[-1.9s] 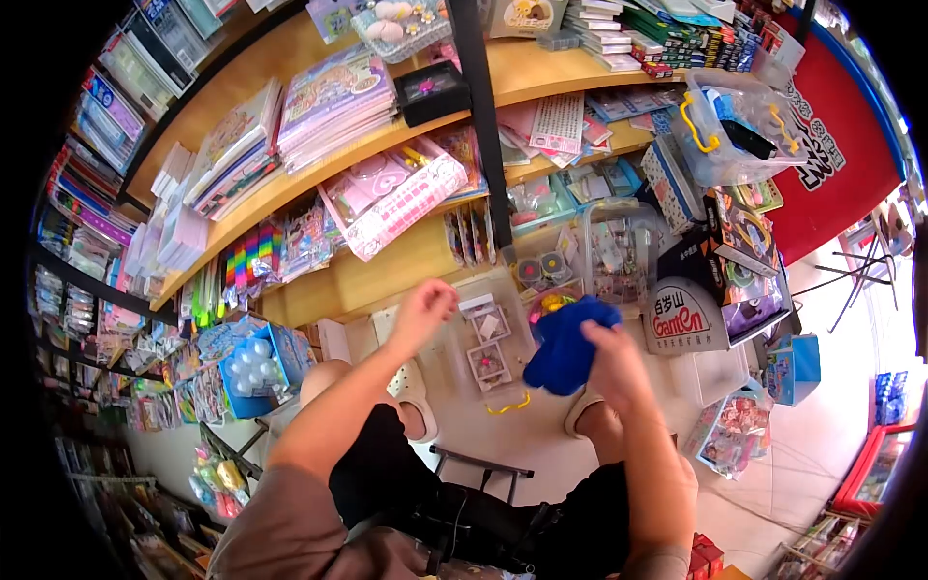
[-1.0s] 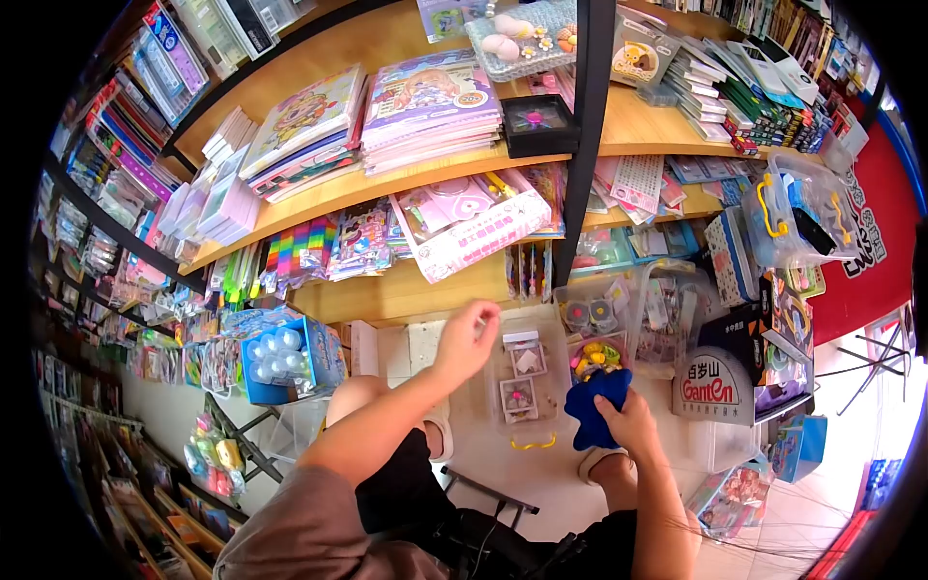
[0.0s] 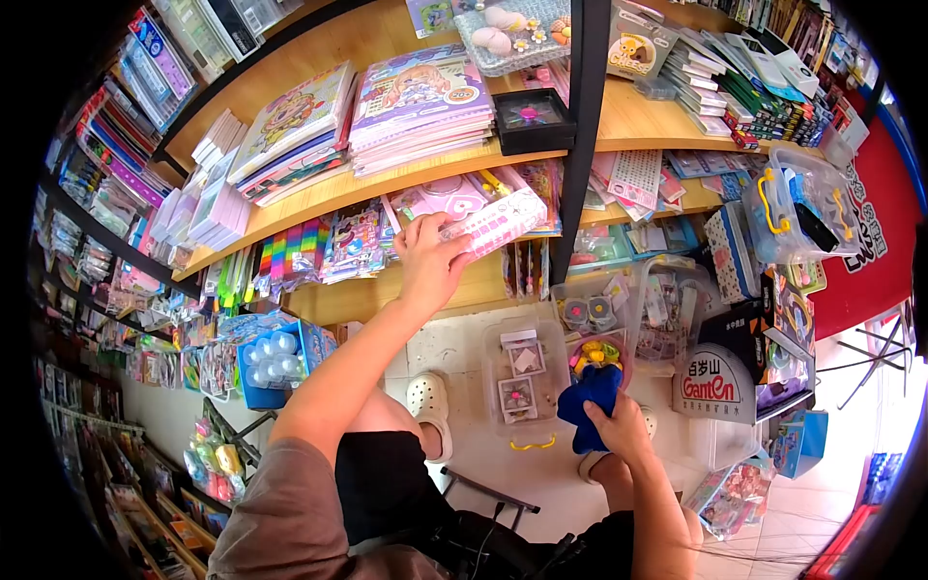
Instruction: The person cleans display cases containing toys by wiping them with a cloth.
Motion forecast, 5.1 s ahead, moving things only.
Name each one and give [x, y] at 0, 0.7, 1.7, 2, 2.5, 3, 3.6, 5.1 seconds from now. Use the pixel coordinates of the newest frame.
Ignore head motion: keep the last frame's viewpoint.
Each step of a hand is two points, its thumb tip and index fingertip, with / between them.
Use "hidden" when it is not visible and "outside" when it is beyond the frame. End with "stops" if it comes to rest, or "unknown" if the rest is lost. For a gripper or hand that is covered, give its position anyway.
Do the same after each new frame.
blue cloth: [587, 405] [578, 402] [468, 289] [419, 318] [480, 370] [612, 385] [646, 421] [588, 362]
white display case with pink spinner toy: [523, 357] [523, 357] [523, 357] [523, 357] [523, 357] [523, 357] [523, 357] [555, 378]
left hand: [465, 259]/[468, 242] [413, 337]/[409, 332] [405, 246]/[421, 256] [400, 248]/[423, 250] [481, 312]/[500, 324] [501, 325]/[501, 327] [515, 354]/[510, 332] [540, 386]/[553, 372]
right hand: [587, 405]/[602, 397] [582, 382]/[597, 376] [446, 244]/[465, 229] [407, 300]/[413, 283] [507, 341]/[502, 322] [633, 368]/[609, 356] [653, 409]/[645, 391] [604, 346]/[599, 342]

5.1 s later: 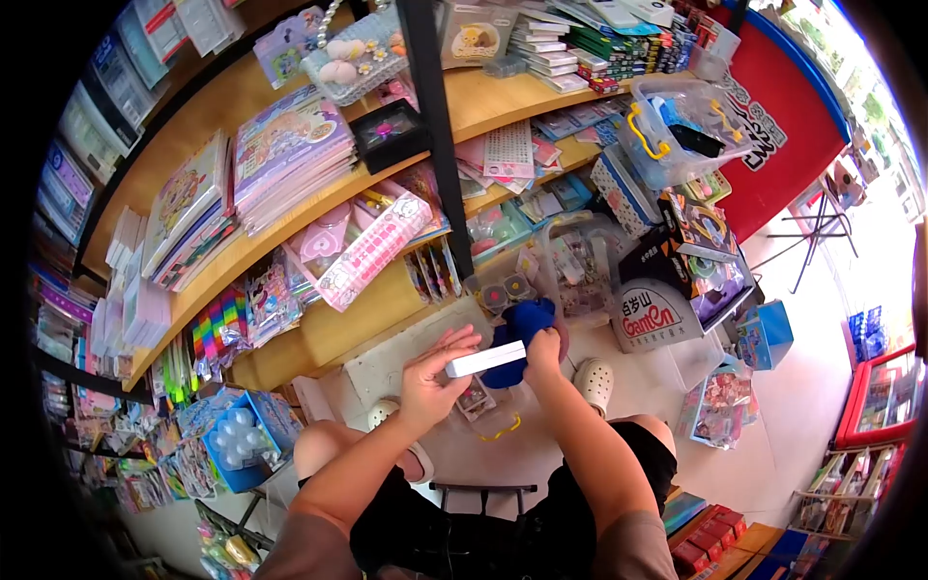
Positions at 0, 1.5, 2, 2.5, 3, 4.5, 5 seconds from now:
blue cloth: [518, 336] [474, 347] [488, 371] [489, 340] [470, 420] [485, 347] [497, 356]
white display case with pink spinner toy: [484, 360] [442, 348] [428, 322] [461, 358] [418, 311] [431, 332] [444, 335]
left hand: [469, 370]/[475, 353] [424, 321]/[427, 318] [400, 299]/[405, 298] [440, 328]/[445, 328] [382, 290]/[394, 286] [402, 311]/[413, 304] [413, 313]/[421, 307]
right hand: [527, 316]/[522, 315] [473, 331]/[479, 326] [494, 344]/[503, 354] [481, 335]/[498, 337] [466, 393]/[471, 390] [472, 343]/[489, 333] [484, 346]/[500, 337]

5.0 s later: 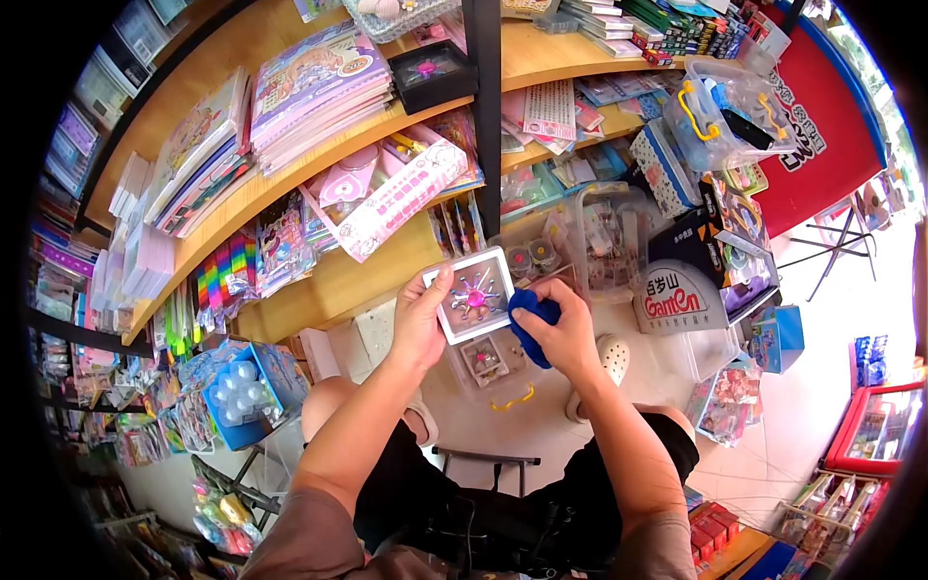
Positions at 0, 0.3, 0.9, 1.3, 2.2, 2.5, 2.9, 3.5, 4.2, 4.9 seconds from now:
blue cloth: [531, 323] [531, 329] [529, 326] [524, 334] [548, 327] [520, 297] [513, 346] [509, 317] [518, 326] [530, 315]
white display case with pink spinner toy: [473, 296] [473, 299] [475, 301] [478, 304] [459, 293] [481, 310] [461, 284] [484, 329] [494, 340] [492, 343]
left hand: [445, 269]/[453, 263] [444, 269]/[452, 263] [446, 269]/[459, 268] [446, 273]/[457, 265] [427, 263]/[437, 256] [460, 279]/[469, 276] [424, 258]/[436, 252] [447, 277]/[499, 275] [471, 283]/[509, 295] [459, 284]/[506, 303]
right hand: [518, 312]/[536, 303] [520, 319]/[532, 309] [519, 308]/[524, 301] [522, 315]/[518, 306] [574, 287]/[565, 282] [515, 301]/[526, 283] [515, 329]/[525, 317] [505, 295]/[509, 279] [513, 310]/[509, 290] [531, 272]/[529, 278]

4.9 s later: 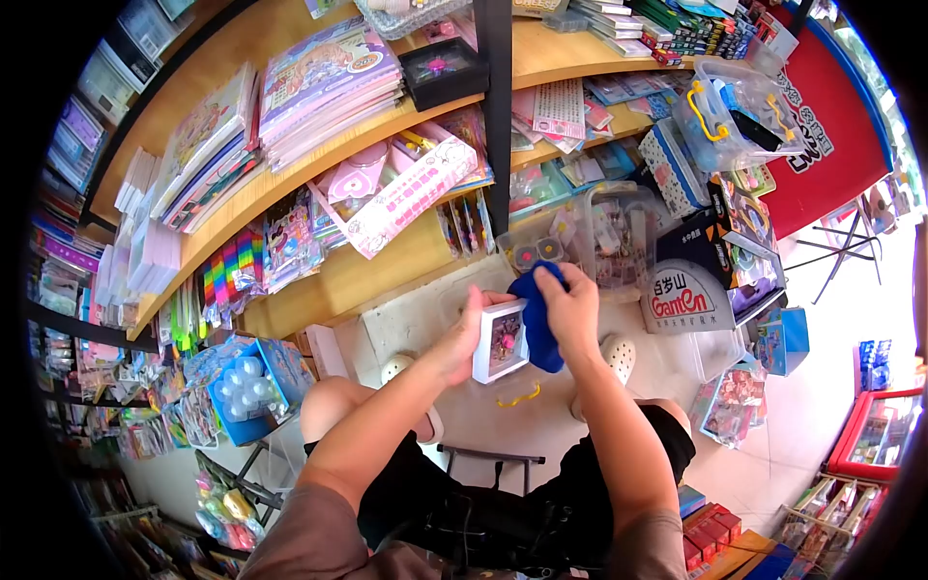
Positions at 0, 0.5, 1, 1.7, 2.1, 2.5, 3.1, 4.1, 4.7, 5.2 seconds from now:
blue cloth: [539, 313] [519, 297] [498, 306] [553, 340] [546, 301] [504, 283] [521, 306] [482, 335] stops
white display case with pink spinner toy: [500, 341] [490, 335] [487, 353] [473, 294] [453, 282] [473, 299] [457, 283] [449, 288] stops
left hand: [468, 281]/[515, 302] [459, 276]/[511, 296] [469, 282]/[513, 296] [411, 237]/[492, 244] [388, 233]/[467, 233] [449, 244]/[488, 257] [427, 235]/[440, 250] [434, 246]/[418, 252] [436, 245]/[426, 249] [433, 245]/[426, 251]
right hand: [541, 271]/[538, 276] [520, 292]/[539, 288] [491, 322]/[509, 307] [550, 294]/[550, 309] [588, 253]/[559, 254] [492, 281]/[520, 245] [520, 323]/[539, 307] [465, 314]/[471, 296] stops

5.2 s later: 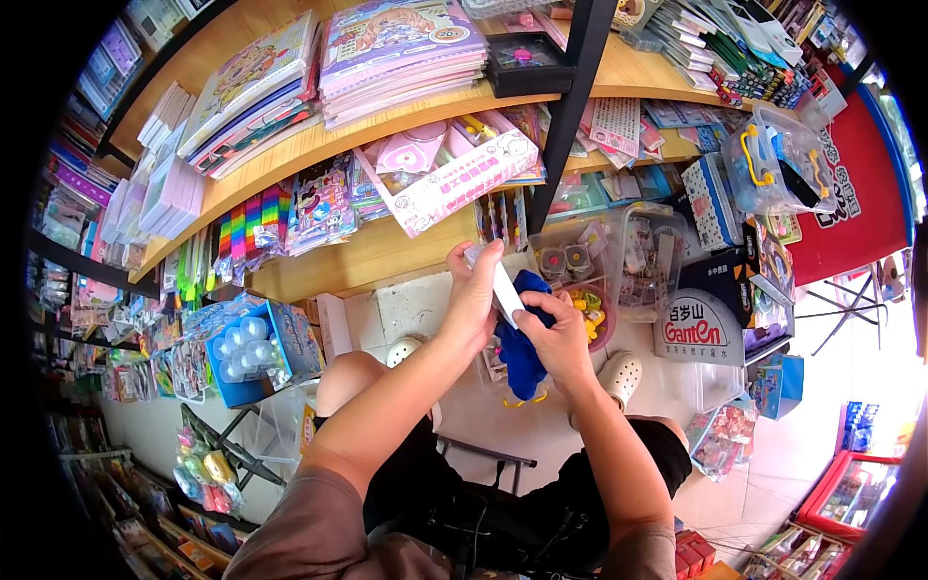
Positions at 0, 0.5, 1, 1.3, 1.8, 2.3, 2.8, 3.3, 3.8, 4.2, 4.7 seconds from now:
blue cloth: [523, 339] [523, 338] [522, 339] [520, 339] [531, 337] [518, 327] [541, 333] [561, 315] [529, 324] [559, 312] [525, 304]
white display case with pink spinner toy: [502, 286] [503, 286] [504, 287] [504, 287] [502, 286] [501, 291] [502, 299] [498, 285] [507, 303] [526, 320] [497, 293]
right hand: [514, 317]/[518, 300] [514, 318]/[520, 304] [516, 318]/[519, 307] [515, 317]/[519, 306] [535, 317]/[533, 296] [514, 304]/[526, 280] [539, 333]/[552, 300] [565, 311]/[563, 291] [514, 322]/[524, 303] [556, 296]/[556, 294] [520, 309]/[532, 287]

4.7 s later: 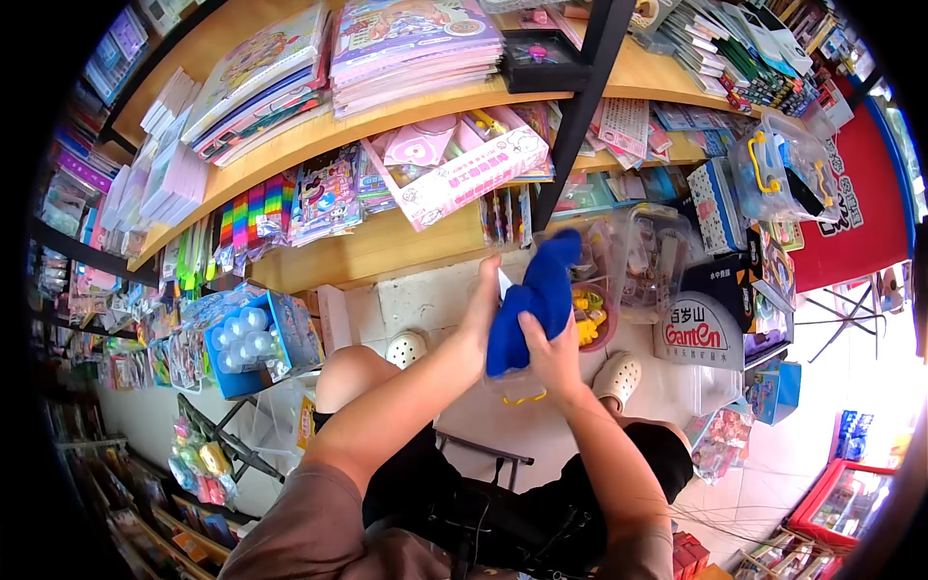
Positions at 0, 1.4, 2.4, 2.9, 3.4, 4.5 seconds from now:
blue cloth: [532, 302] [541, 324] [572, 293] [551, 284] [596, 294] [597, 322]
white display case with pink spinner toy: [503, 290] [508, 297] [535, 290] [541, 308] [546, 323] [543, 316]
left hand: [496, 254]/[537, 280] [500, 258]/[518, 280] [516, 258]/[513, 252] [513, 282]/[534, 278] [532, 311]/[540, 290] [536, 305]/[544, 284]
right hand: [528, 307]/[540, 285] [537, 326]/[555, 298] [566, 286]/[582, 272] [524, 316]/[550, 295] [624, 273]/[610, 289] [571, 332]/[619, 300]

